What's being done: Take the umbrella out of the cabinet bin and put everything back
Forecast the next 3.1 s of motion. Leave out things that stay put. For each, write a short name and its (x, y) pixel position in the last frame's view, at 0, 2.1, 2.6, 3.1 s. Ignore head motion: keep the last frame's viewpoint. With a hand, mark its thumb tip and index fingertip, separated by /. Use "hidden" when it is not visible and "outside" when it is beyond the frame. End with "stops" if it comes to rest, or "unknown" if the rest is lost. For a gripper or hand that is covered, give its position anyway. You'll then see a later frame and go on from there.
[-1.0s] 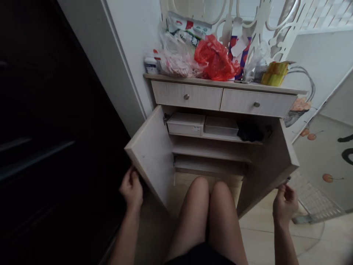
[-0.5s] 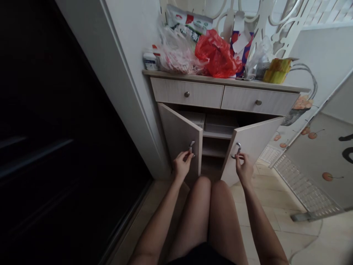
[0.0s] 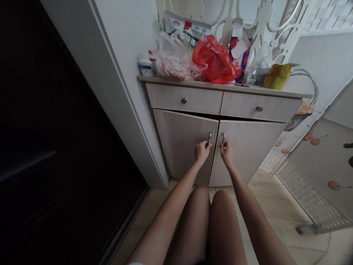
left hand: (210, 145)/(210, 146) (201, 125)/(205, 142) unknown
right hand: (221, 144)/(221, 146) (239, 126)/(230, 141) unknown

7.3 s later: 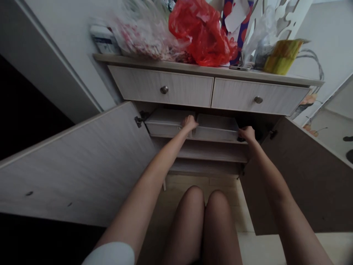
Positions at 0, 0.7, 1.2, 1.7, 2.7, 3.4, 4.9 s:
clear plastic drawer bin: (216, 128) (211, 190) (209, 195) (209, 192) (209, 197) stops
dark patterned folded umbrella: (240, 133) (240, 133) (240, 133) (232, 148) (210, 189) (208, 182) (204, 184)
navy folded umbrella: (247, 132) (247, 132) (247, 132) (247, 132) (247, 132) (247, 132) (213, 195)
left hand: (196, 126)/(195, 124) (177, 193)/(177, 191) (177, 195)/(182, 188) stops
right hand: (241, 133)/(239, 135) (244, 200)/(242, 204) (242, 188)/(245, 194) unknown

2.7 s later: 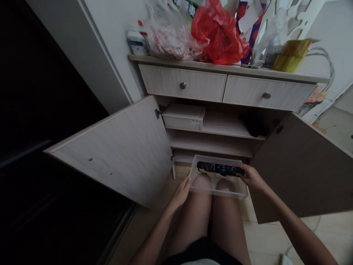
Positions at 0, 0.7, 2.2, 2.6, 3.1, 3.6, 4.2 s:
navy folded umbrella: (252, 124) (252, 124) (222, 175) (216, 174) (219, 172) (218, 172) (218, 176)
black plaid folded umbrella: (261, 127) (261, 127) (261, 127) (261, 127) (261, 127) (258, 124) (233, 162)
right hand: (238, 174)/(232, 168) (232, 160)/(229, 158) (240, 177)/(237, 172) (234, 178)/(230, 173) (250, 135)/(251, 132) (256, 133)/(258, 129) (250, 170)/(249, 166)

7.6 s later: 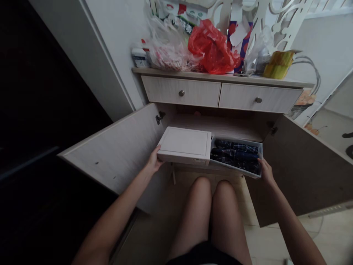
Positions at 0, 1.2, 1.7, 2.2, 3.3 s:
white plastic drawer case: (185, 145) (213, 151) (216, 128) (214, 127) (214, 119)
left hand: (160, 147)/(163, 147) (187, 152)/(189, 152) (197, 122)/(198, 127) (196, 133)/(192, 131) (199, 124)/(199, 124)

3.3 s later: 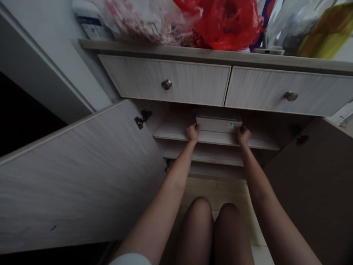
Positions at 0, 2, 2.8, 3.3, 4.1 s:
left-hinged pale wood cabinet door: (83, 180) (130, 185) (180, 150) (179, 147) (178, 147)
right-hinged pale wood cabinet door: (317, 191) hidden (262, 155) stops
left hand: (199, 126)/(198, 125) (78, 243)/(82, 214) (213, 146)/(213, 143) (214, 139)/(214, 135) (214, 138)/(213, 130)

